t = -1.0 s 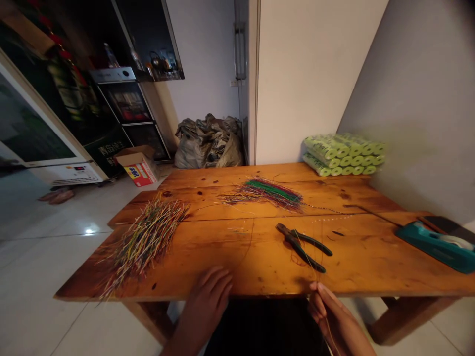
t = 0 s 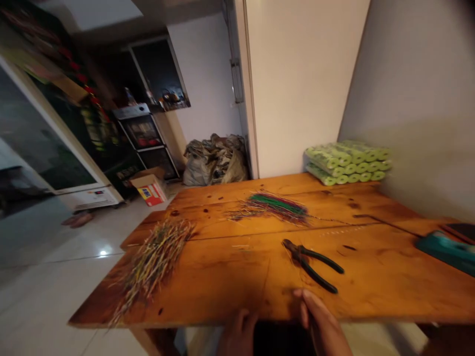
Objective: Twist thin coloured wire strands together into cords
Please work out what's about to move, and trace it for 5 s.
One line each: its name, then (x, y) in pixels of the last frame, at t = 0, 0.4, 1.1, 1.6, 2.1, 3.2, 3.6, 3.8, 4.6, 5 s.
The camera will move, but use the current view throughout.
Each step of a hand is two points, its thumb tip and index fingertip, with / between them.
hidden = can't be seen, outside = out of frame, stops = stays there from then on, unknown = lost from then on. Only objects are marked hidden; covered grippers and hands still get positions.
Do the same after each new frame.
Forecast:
bunch of thin yellowish wire strands: (302, 294) (286, 297) (266, 288) (324, 301) (358, 323) (291, 314) (286, 310) (286, 309) (286, 305) (284, 305)
left hand: (258, 323)/(263, 314) (244, 305)/(240, 295) (270, 303)/(268, 298) (246, 255)/(248, 255) (258, 227)/(256, 223) (267, 289)/(267, 292) (273, 296)/(269, 298) (273, 296)/(266, 301) (265, 298)/(261, 303) (261, 293)/(261, 296)
right hand: (309, 289)/(307, 314) (287, 285)/(276, 288) (264, 288)/(257, 293) (326, 300)/(319, 302) (358, 326)/(351, 328) (296, 294)/(291, 307) (287, 299)/(286, 321) (287, 300)/(292, 330) (285, 303)/(287, 325) (292, 304)/(291, 327)

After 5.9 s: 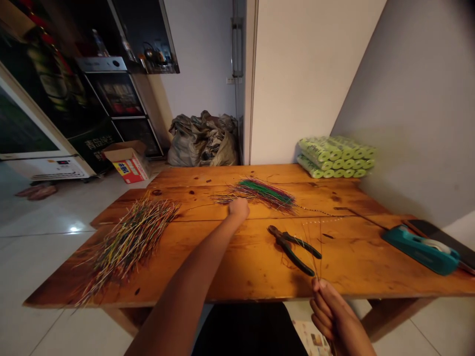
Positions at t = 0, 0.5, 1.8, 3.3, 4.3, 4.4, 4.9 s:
bunch of thin yellowish wire strands: (318, 281) (277, 254) (234, 307) (206, 308) (215, 308) (217, 309) (231, 309)
left hand: (250, 206)/(246, 203) (241, 236)/(244, 236) (225, 300)/(227, 302) (194, 299)/(197, 298) (203, 298)/(203, 297) (203, 296)/(204, 296) (218, 295)/(220, 294)
right hand: (320, 280)/(314, 291) (278, 253)/(270, 254) (234, 300)/(230, 322) (237, 242)/(232, 233) (255, 291)/(251, 276) (256, 298)/(251, 281) (255, 304)/(254, 304)

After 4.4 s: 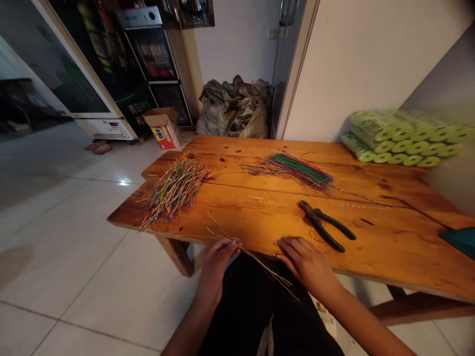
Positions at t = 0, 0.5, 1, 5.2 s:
bunch of thin yellowish wire strands: (248, 253) (260, 256) (272, 269) (283, 294)
left hand: (237, 241)/(237, 242) (250, 244)/(251, 244) (263, 254)/(263, 257) (286, 316)/(285, 296)
right hand: (280, 256)/(277, 242) (281, 260)/(278, 260) (280, 256)/(276, 257) unknown

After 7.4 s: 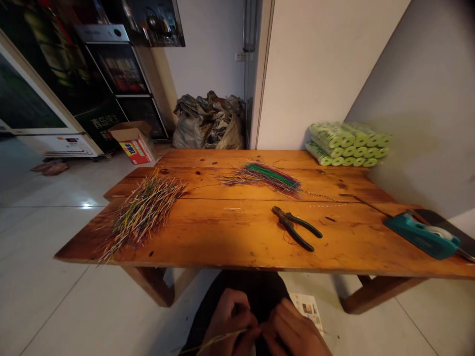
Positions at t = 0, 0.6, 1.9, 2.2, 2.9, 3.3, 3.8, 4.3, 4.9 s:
bunch of thin yellowish wire strands: (251, 329) (250, 342) (241, 319) (243, 315) (229, 287) (180, 212) hidden hidden hidden
left hand: (251, 323)/(253, 333) (249, 335)/(248, 344) (242, 317)/(235, 324) (237, 312)/(240, 311) (234, 291)/(241, 296) (179, 218)/(185, 221) (161, 197)/(154, 207) (247, 237)/(245, 252) (244, 239)/(242, 252)
right hand: (270, 324)/(269, 339) (264, 352)/outside unknown

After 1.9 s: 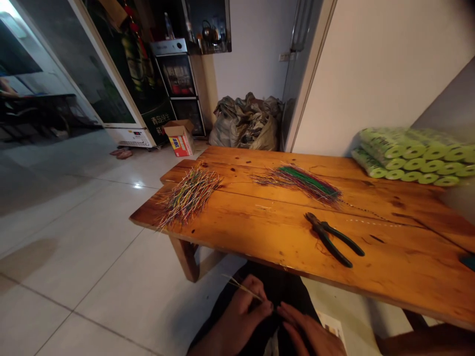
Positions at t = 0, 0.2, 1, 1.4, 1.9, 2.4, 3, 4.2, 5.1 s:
bunch of thin yellowish wire strands: (271, 306) (271, 303) (261, 275) (224, 200) hidden hidden hidden hidden hidden
left hand: (272, 304)/(265, 308) (268, 298)/(270, 298) (266, 279)/(271, 286) (224, 205)/(227, 208) (207, 186)/(199, 193) (277, 236)/(274, 250) (274, 237)/(271, 250) (297, 235)/(310, 237) (274, 219)/(284, 226)

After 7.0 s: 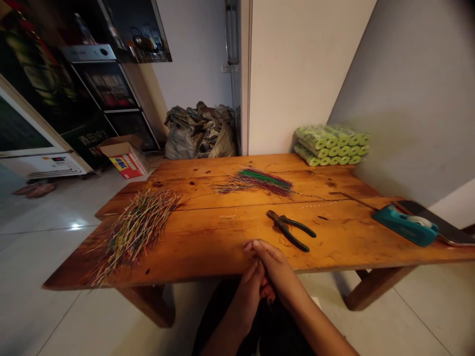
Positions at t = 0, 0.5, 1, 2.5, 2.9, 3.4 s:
bunch of thin coloured wire strands: (260, 265) (248, 269) (261, 278) (262, 293) (268, 296) (262, 319)
left hand: (260, 258)/(267, 267) (248, 258)/(256, 269) (265, 275)/(267, 295) (254, 255)/(262, 255) (251, 260)/(259, 249) (253, 268)/(260, 272)
right hand: (255, 240)/(246, 250) (314, 221)/(301, 225) (263, 262)/(252, 250) (304, 211)/(304, 217) (280, 291)/(286, 309) (273, 344)/outside

